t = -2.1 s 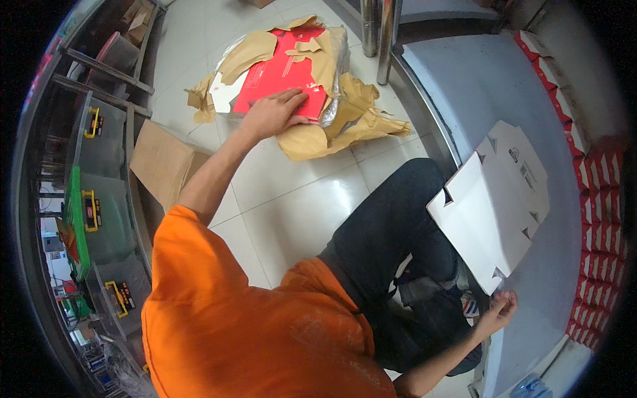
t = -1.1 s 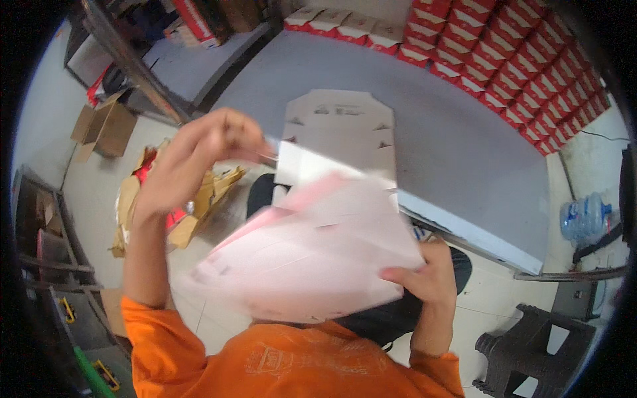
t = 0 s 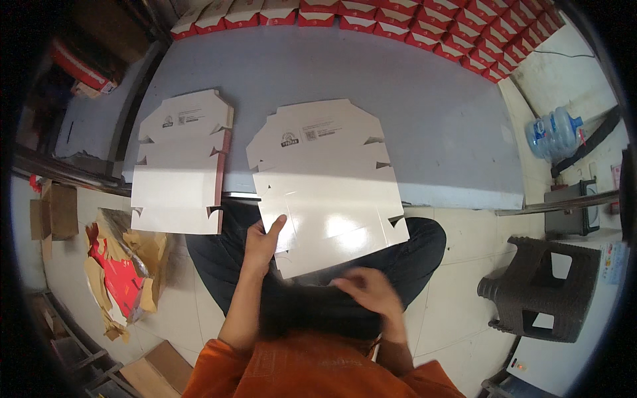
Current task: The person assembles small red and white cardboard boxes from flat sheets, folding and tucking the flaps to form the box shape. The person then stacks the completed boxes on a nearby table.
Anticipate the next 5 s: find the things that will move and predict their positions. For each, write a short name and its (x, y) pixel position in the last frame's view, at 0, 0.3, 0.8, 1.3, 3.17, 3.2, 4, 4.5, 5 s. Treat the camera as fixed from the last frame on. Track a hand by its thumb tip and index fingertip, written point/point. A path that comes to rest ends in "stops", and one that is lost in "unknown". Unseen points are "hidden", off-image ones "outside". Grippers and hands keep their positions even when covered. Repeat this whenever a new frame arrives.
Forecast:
bunch of flat red and white box sheets: (326, 184) (328, 177) (350, 111) (393, 142) (422, 250) (420, 256) (398, 289) (406, 262) (414, 272)
left hand: (286, 215)/(281, 216) (297, 196)/(291, 197) (299, 155)/(285, 138) (335, 178)/(325, 171) (401, 270)/(412, 260) (390, 265)/(402, 256) (347, 293)/(355, 282) (367, 266)/(362, 255) (363, 272)/(355, 244)
right hand: (346, 270)/(347, 265) (392, 190)/(405, 198) (406, 160)/(414, 144) (444, 209)/(450, 192) (426, 306)/(430, 285) (429, 312)/(432, 291) (420, 329)/(430, 316) (410, 244)/(421, 228) (404, 262)/(445, 245)

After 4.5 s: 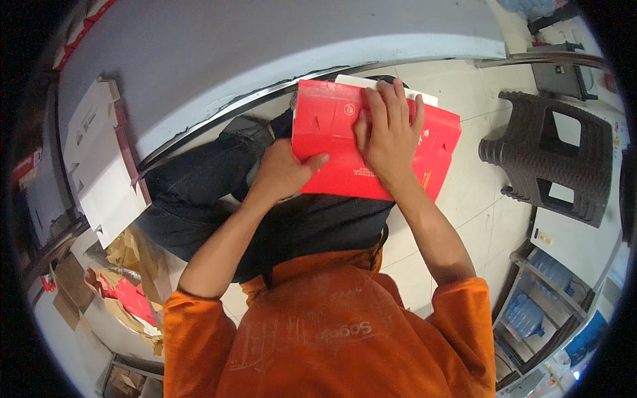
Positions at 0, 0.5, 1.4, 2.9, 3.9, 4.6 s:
bunch of flat red and white box sheets: (370, 141) (380, 153) (361, 205) (353, 211) (338, 198) (350, 182)
left hand: (324, 162)/(315, 151) (319, 173)/(294, 143) (320, 177)/(317, 170) (296, 192)/(297, 179) (258, 204)/(272, 198) (301, 235)/(306, 209)
right hand: (365, 117)/(370, 93) (358, 144)/(407, 106) (404, 175)/(410, 148) (413, 212)/(405, 200) (421, 224)/(399, 204) (375, 182)/(388, 179)

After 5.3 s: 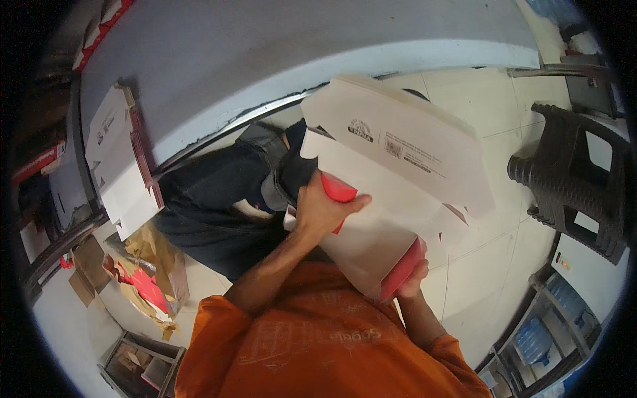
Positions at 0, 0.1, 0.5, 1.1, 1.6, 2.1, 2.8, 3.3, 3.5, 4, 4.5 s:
bunch of flat red and white box sheets: (386, 189) (388, 185) (381, 183) (367, 190) (383, 183) (383, 180) (385, 176) (388, 181) (371, 186) (406, 128) (413, 135)
left hand: (365, 198)/(332, 179) (363, 193)/(328, 178) (290, 135)/(321, 136) (312, 223)/(326, 198) (366, 174)/(340, 152) (303, 103)/(326, 108) (356, 116)/(344, 98) (355, 132)/(318, 85) (287, 221)/(288, 188) (339, 177)/(335, 169) (349, 216)/(342, 185)
right hand: (427, 250)/(395, 235) (435, 252)/(402, 227) (472, 202)/(444, 176) (401, 171)/(421, 165) (495, 245)/(445, 186) (493, 172)/(466, 139) (518, 186)/(468, 135) (481, 219)/(448, 183) (383, 285)/(391, 248) (402, 191)/(448, 175) (443, 238)/(423, 212)

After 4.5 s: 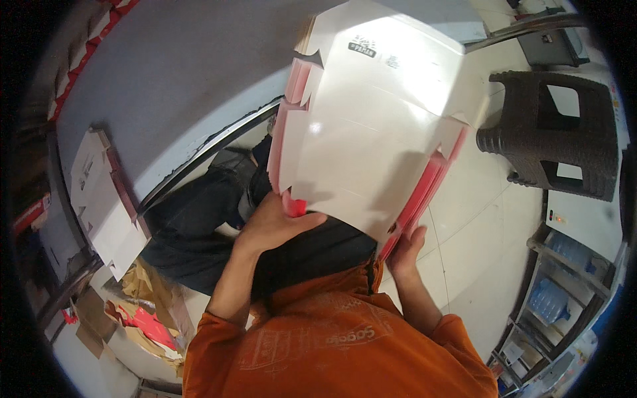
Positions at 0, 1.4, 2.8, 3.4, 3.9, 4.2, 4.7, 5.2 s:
bunch of flat red and white box sheets: (368, 129) (352, 186) (97, 209) (86, 216) stops
bunch of flat red and white box sheets: (149, 326) (149, 326) (149, 326) (148, 318) (149, 318) (146, 320) (146, 365) (190, 264)
stack of flat white box sheets: (107, 204) (107, 204) (101, 219) hidden hidden hidden hidden hidden
left hand: (323, 220)/(312, 192) (280, 223)/(288, 192) (90, 250)/(91, 250) (175, 324)/(160, 325) (174, 323)/(160, 322) (169, 326)/(156, 326) (155, 392)/(145, 386) (131, 265)/(112, 256)
right hand: (421, 220)/(398, 201) (398, 252)/(408, 218) (112, 187)/(115, 167) (193, 207)/(190, 198) (226, 181)/(227, 175) (227, 181)/(228, 175) (168, 344)/(108, 316) (231, 209)/(231, 187)

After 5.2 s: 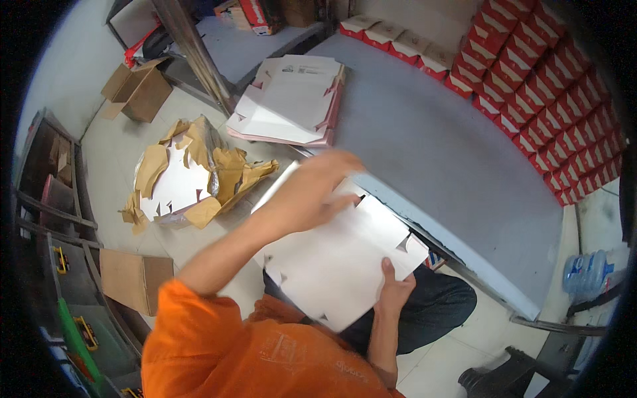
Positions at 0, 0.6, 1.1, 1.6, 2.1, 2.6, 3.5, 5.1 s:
bunch of flat red and white box sheets: (333, 244) (304, 221) (439, 143) (453, 230) (432, 309) (429, 302) (423, 314) (433, 307)
left hand: (339, 194)/(344, 172) (259, 224)/(260, 226) (364, 158)/(345, 138) (406, 229)/(396, 220) (403, 326)/(402, 316) (403, 283)/(400, 275) (401, 281)/(403, 285) (434, 265)/(431, 268)
right hand: (381, 259)/(391, 251) (363, 223)/(365, 220) (465, 200)/(476, 192) (465, 299)/(465, 287) (441, 324)/(441, 335) (445, 368)/(423, 335) (442, 331)/(441, 334) (467, 292)/(488, 306)

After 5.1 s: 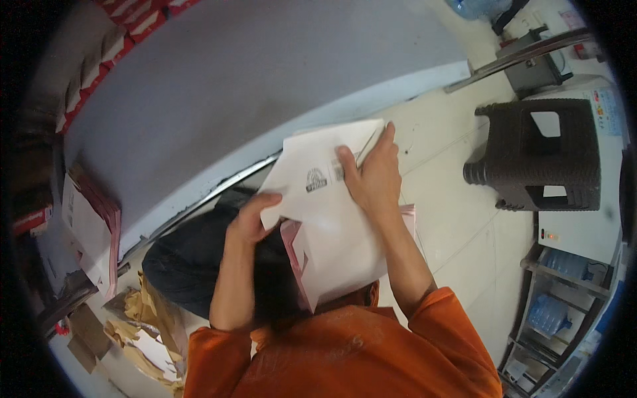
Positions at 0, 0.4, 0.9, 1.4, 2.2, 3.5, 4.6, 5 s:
bunch of flat red and white box sheets: (333, 209) (361, 215) (344, 214) (345, 156) (365, 157) (353, 187) (353, 191) (351, 195)
left hand: (276, 188)/(289, 180) (337, 151)/(290, 138) (280, 211)/(273, 182) (295, 227)/(298, 219) (344, 229)/(320, 222) (324, 265)/(331, 244) (304, 237)/(317, 220) (288, 225)/(308, 215)
right hand: (350, 154)/(397, 131) (491, 202)/(430, 153) (424, 235)/(399, 225) (369, 216)/(387, 206) (444, 252)/(414, 229) (390, 269)/(383, 252) (407, 232)/(395, 214) (404, 245)/(387, 235)

